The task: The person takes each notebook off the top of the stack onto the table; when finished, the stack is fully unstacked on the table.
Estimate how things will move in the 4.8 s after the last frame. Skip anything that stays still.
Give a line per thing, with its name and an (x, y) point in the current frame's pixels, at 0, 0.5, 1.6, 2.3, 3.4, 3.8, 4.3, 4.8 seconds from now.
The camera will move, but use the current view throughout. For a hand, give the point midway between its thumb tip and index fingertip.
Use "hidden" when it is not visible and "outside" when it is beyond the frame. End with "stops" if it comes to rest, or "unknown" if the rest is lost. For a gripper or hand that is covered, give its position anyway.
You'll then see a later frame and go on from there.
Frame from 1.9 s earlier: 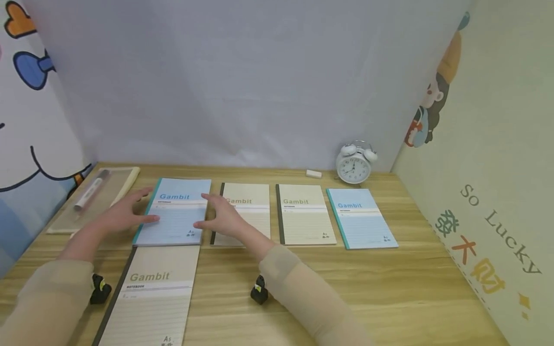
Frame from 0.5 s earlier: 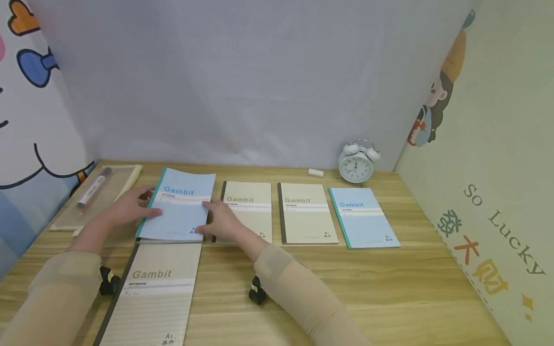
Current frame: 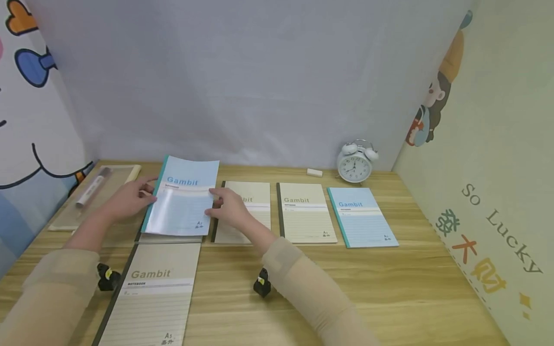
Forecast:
light blue Gambit notebook: (182, 196) (191, 189) (227, 205) (238, 258) (239, 295) stops
left hand: (163, 185) (172, 179) (200, 200) (212, 244) (216, 281) (213, 268) (191, 219) (169, 198)
right hand: (209, 198) (219, 187) (253, 202) (263, 248) (263, 283) (260, 269) (246, 227) (226, 202)

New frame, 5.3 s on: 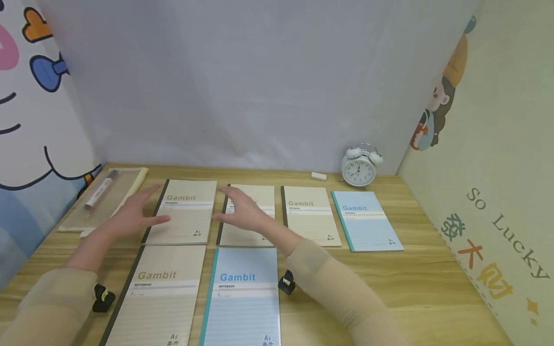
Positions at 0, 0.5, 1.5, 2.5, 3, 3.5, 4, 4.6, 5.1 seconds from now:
beige Gambit notebook: (182, 210) (182, 210) (182, 210) (190, 193) (207, 184) (232, 181) (261, 185) (299, 217) (325, 259)
left hand: (170, 198) (170, 205) (170, 207) (171, 188) (186, 181) (206, 177) (230, 179) (266, 209) (288, 249)
right hand: (216, 199) (209, 206) (206, 217) (215, 195) (233, 181) (257, 177) (285, 179) (320, 205) (339, 240)

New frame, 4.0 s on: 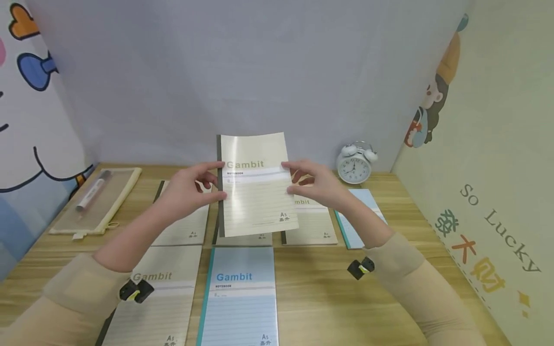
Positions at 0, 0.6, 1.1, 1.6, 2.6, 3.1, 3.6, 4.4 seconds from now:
beige Gambit notebook: (256, 184) (295, 216) (321, 257) (319, 284) (319, 294) (322, 290) stops
left hand: (225, 179) (262, 208) (285, 248) (288, 270) (288, 280) (279, 250) (244, 219) (183, 190)
right hand: (281, 178) (316, 204) (335, 238) (334, 264) (330, 276) (317, 252) (291, 220) (238, 193)

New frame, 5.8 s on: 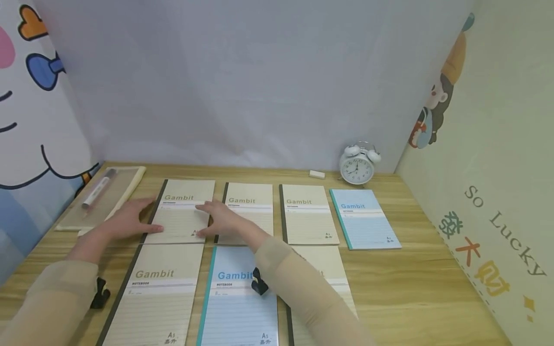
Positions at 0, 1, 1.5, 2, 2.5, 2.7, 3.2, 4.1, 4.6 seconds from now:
beige Gambit notebook: (180, 210) (181, 210) (179, 204) (180, 189) (191, 177) (198, 173) (223, 163) (291, 178) (326, 206)
left hand: (164, 209) (165, 210) (166, 194) (165, 178) (172, 169) (179, 166) (201, 159) (260, 170) (293, 191)
right hand: (198, 216) (201, 218) (203, 214) (205, 201) (221, 183) (228, 177) (252, 163) (316, 171) (349, 189)

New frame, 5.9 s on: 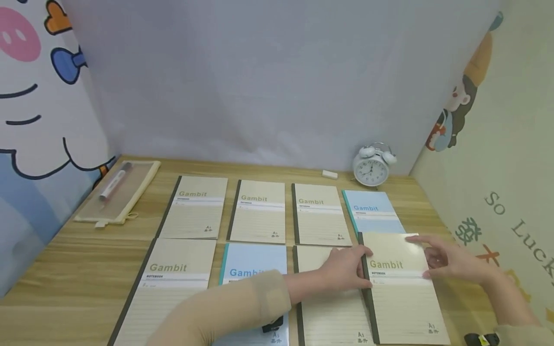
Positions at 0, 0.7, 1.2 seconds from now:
beige Gambit notebook: (401, 286) (405, 300) (404, 301)
left hand: (363, 264) (369, 281) (368, 282)
right hand: (403, 251) (403, 269) (403, 269)

